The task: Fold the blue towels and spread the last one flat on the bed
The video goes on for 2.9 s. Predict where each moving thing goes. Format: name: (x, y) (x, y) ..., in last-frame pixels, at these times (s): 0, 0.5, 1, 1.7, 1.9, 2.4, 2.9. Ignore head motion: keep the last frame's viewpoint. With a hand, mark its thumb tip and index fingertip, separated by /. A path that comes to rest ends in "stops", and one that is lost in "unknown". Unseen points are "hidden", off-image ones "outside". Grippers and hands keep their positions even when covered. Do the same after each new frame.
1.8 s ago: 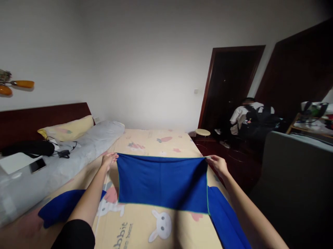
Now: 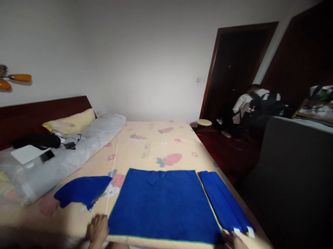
blue towel with green trim: (162, 203) (162, 201) (163, 201) (162, 196) (162, 193) (163, 189) (163, 185)
left hand: (107, 223)/(111, 215) (155, 222)/(157, 208) (129, 220)/(128, 207) (126, 202)/(126, 191) (151, 200)/(154, 190) (137, 174)/(136, 169) (130, 168)/(131, 168)

